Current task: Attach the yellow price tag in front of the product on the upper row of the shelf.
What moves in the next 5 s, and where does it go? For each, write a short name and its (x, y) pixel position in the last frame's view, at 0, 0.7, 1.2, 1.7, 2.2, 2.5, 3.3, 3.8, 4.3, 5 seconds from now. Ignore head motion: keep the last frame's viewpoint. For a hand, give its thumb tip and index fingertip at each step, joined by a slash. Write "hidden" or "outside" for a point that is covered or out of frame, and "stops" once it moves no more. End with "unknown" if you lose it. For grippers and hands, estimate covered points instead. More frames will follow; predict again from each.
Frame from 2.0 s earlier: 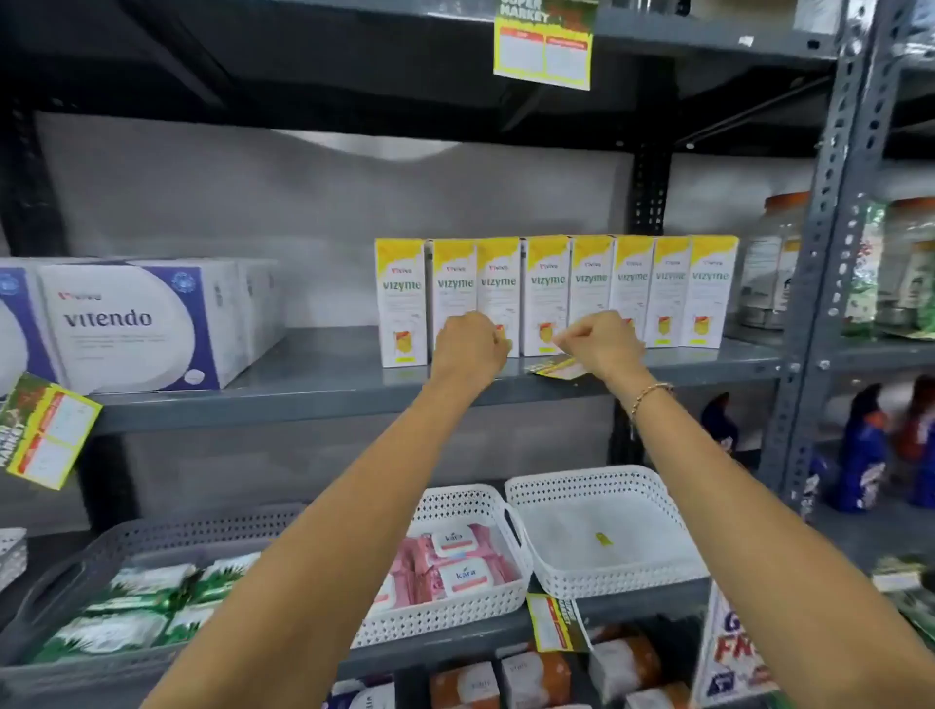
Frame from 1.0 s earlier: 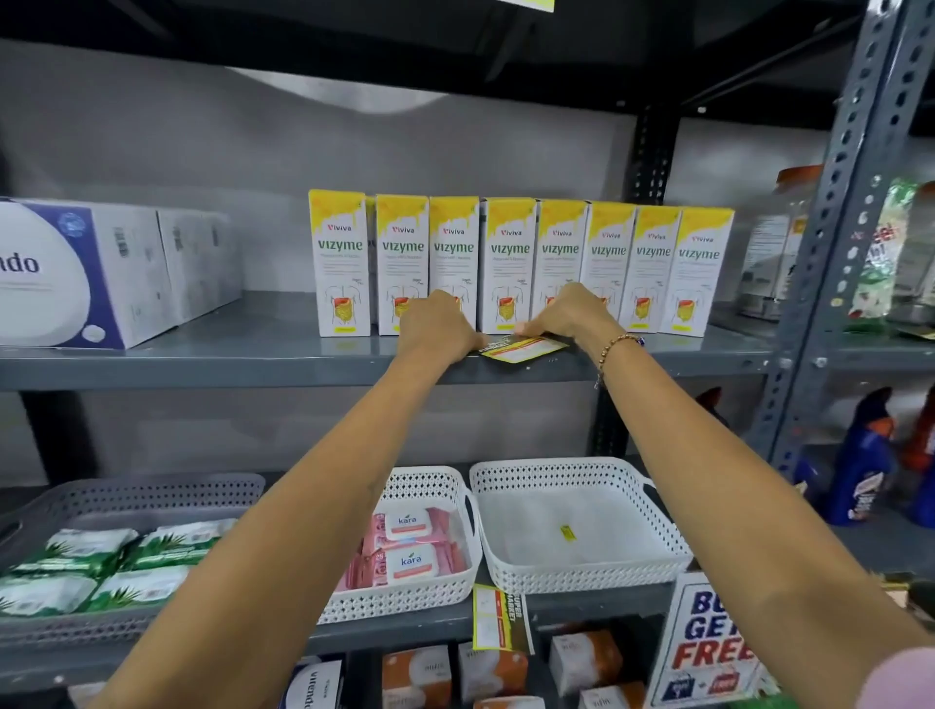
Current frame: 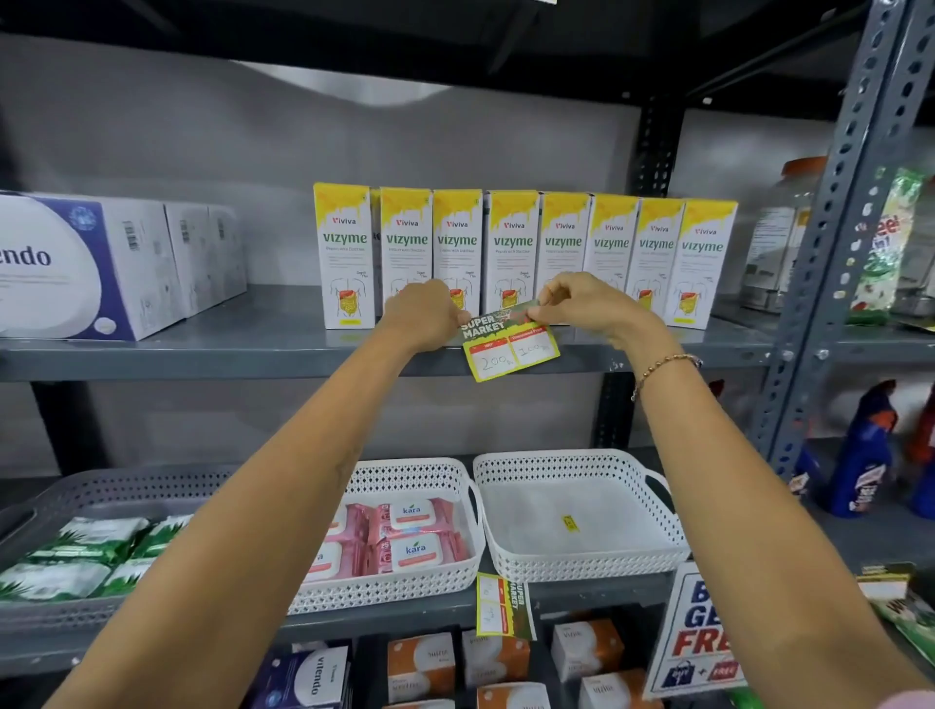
yellow price tag (200/100): (510, 345) (479, 355) (500, 375) (501, 382) (512, 376) (519, 379) stops
left hand: (455, 319)/(446, 332) (441, 311)/(442, 325) (457, 327)/(446, 326) (459, 338)/(437, 338) (465, 346)/(456, 344) (473, 347)/(464, 355) (480, 345)/(470, 351) (481, 350)/(474, 353) (527, 345)/(486, 331) (476, 347)/(474, 340)
right hand: (527, 311)/(540, 310) (517, 326)/(516, 322) (541, 344)/(540, 344) (540, 352)/(546, 351) (554, 346)/(554, 347) (561, 348)/(560, 350) (564, 348)/(562, 352) (560, 348)/(571, 342) (519, 347)/(550, 336) (564, 349)/(577, 345)

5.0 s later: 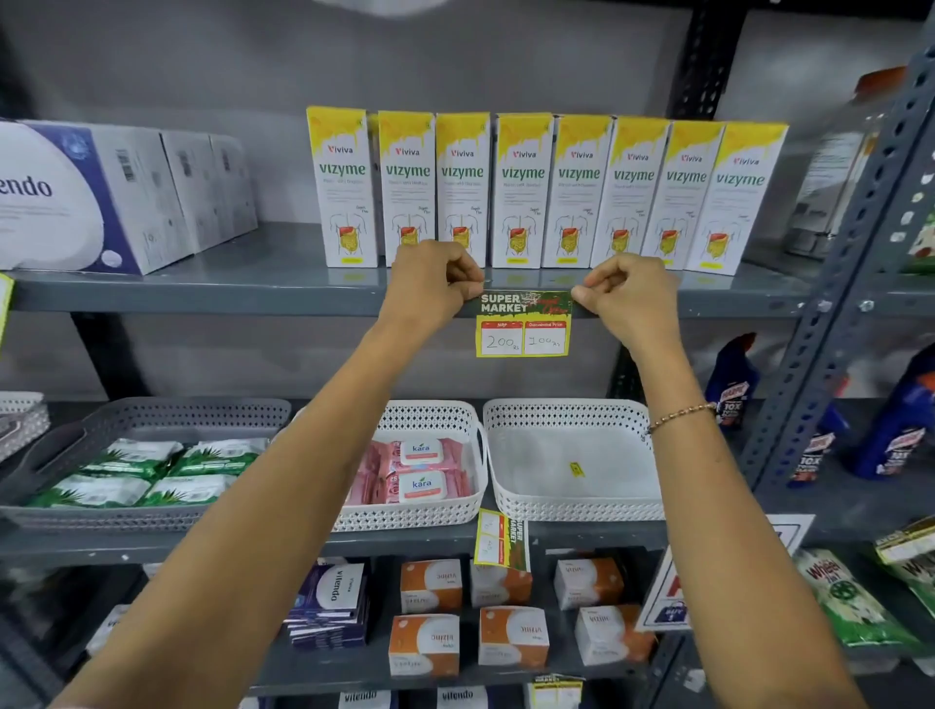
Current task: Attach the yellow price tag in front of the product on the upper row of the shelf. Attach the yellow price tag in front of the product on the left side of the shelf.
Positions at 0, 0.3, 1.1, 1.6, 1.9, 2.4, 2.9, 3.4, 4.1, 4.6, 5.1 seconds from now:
yellow price tag (200/100): (523, 325) (548, 329) hidden hidden hidden hidden hidden hidden hidden hidden hidden
yellow price tag (350/200): (6, 304) (6, 304) outside outside outside outside outside outside outside outside outside
left hand: (475, 288)/(474, 281) (402, 271)/(398, 275) outside outside outside outside outside outside outside outside outside
right hand: (570, 292)/(583, 288) (439, 294)/(455, 295) outside outside outside outside outside (10, 283)/(17, 290) (17, 285)/(22, 295) outside/(19, 260) (0, 285)/(30, 264)

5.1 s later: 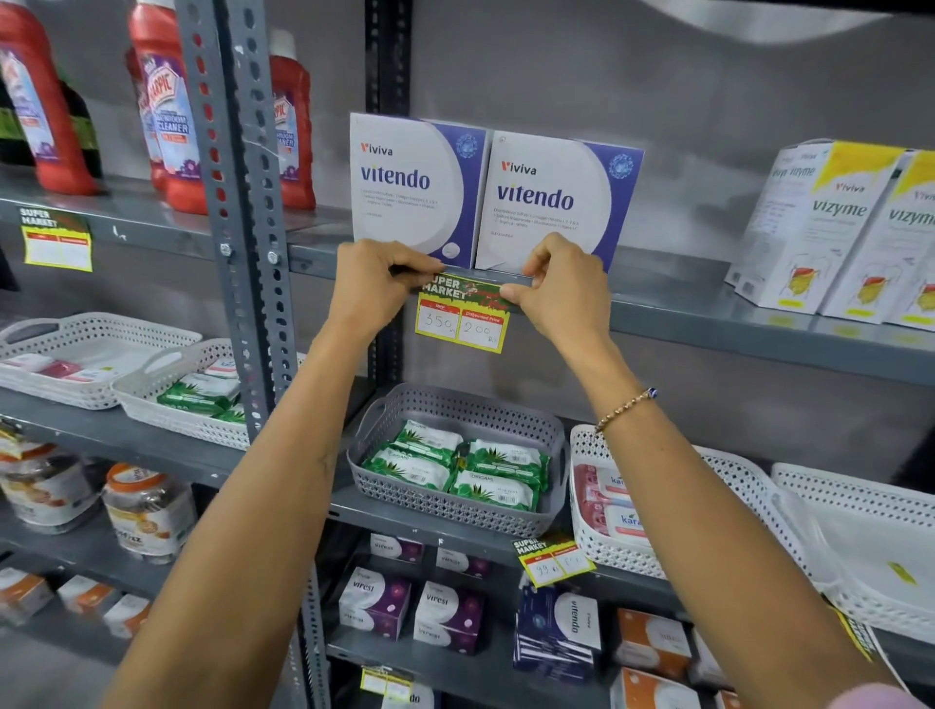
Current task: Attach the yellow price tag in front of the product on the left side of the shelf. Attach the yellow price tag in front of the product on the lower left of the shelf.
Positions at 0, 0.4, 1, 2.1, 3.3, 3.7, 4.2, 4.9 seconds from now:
yellow supermarket price tag: (554, 558) (554, 558) (547, 552) (508, 599) (453, 565) stops
left hand: (420, 277)/(430, 263) (434, 283)/(428, 266) (520, 536)/(512, 565) (461, 576)/(473, 581) (423, 538)/(418, 538) (415, 537)/(418, 537) stops
right hand: (500, 287)/(528, 271) (518, 323)/(530, 323) (588, 548)/(586, 552) (546, 571)/(547, 578) (487, 555)/(483, 558) (501, 564)/(492, 562) (496, 567)/(486, 570) (488, 554)/(489, 566)

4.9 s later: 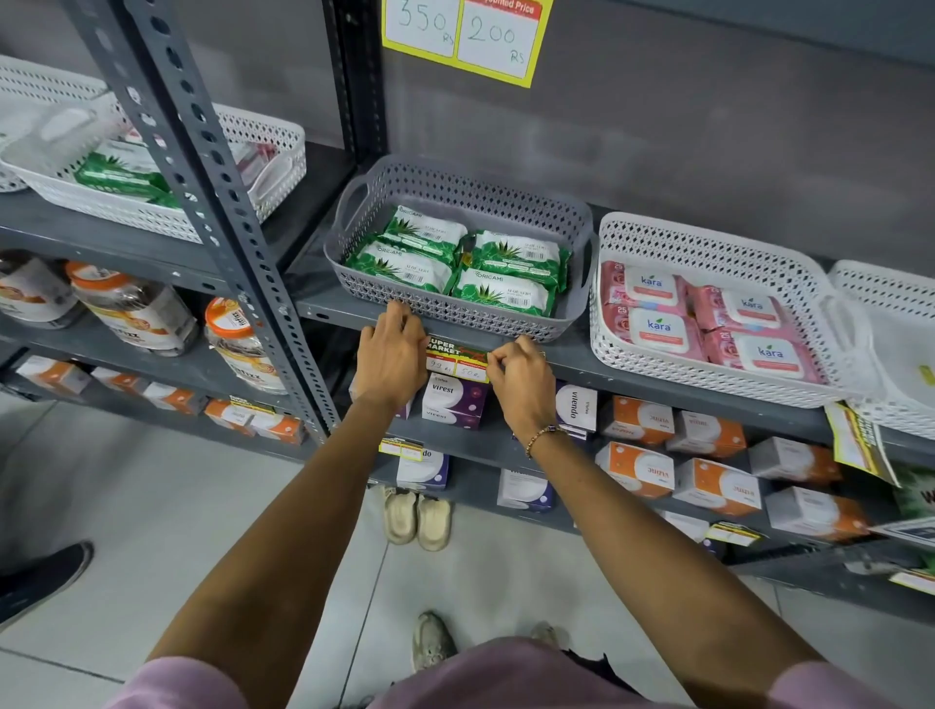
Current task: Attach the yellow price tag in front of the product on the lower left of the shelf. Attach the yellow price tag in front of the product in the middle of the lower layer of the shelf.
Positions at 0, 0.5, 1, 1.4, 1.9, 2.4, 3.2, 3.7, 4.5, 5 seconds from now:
yellow supermarket price tag: (457, 360) (456, 358) (455, 359) (457, 360) (454, 359) (453, 361) (431, 354) stops
yellow supermarket price tag: (860, 443) (860, 443) (860, 443) (860, 443) (860, 443) (860, 443) (860, 443) (860, 443) (855, 458) (780, 474)
left hand: (419, 337)/(411, 337) (416, 347)/(410, 337) (419, 337)/(410, 336) (418, 337)/(409, 342) (449, 348)/(412, 353) (447, 348)/(410, 351) (497, 361)/(489, 364) (845, 430)/(823, 437) (821, 423)/(816, 440) (755, 443)/(766, 438)
right hand: (495, 357)/(496, 368) (499, 358)/(500, 365) (495, 355)/(499, 364) (491, 357)/(500, 364) (462, 354)/(504, 363) (463, 354)/(504, 385) (539, 363)/(551, 383) (847, 456)/(845, 454) (899, 492)/(908, 511) (845, 472)/(840, 481)

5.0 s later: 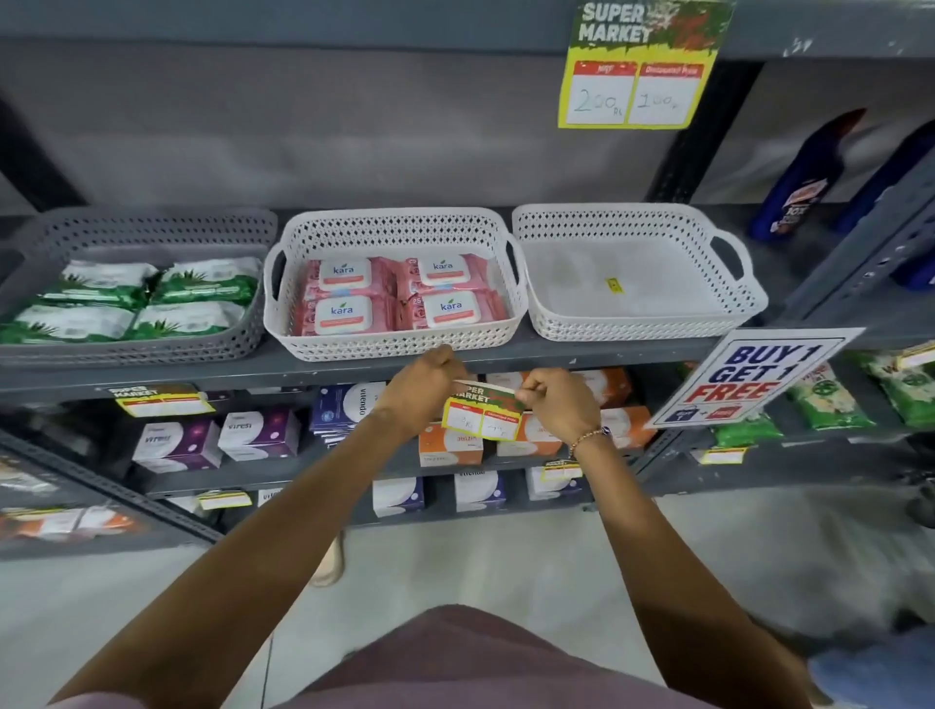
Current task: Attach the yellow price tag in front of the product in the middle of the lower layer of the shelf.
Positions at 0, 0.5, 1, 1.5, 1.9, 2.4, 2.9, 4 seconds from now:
yellow supermarket price tag: (484, 411) (415, 393) (409, 387) (412, 391) (412, 386) (410, 384) (410, 379) (403, 389)
left hand: (449, 392)/(459, 383) (384, 378)/(381, 380) (378, 368)/(375, 375) (373, 377)/(373, 380) (372, 378)/(372, 382) (377, 371)/(365, 378) (397, 379)/(366, 378) (367, 355)/(350, 379)
right hand: (521, 392)/(518, 402) (448, 374)/(447, 374) (439, 366)/(442, 373) (462, 383)/(448, 386) (446, 372)/(445, 379) (438, 364)/(453, 377) (408, 370)/(450, 364) (458, 368)/(461, 377)

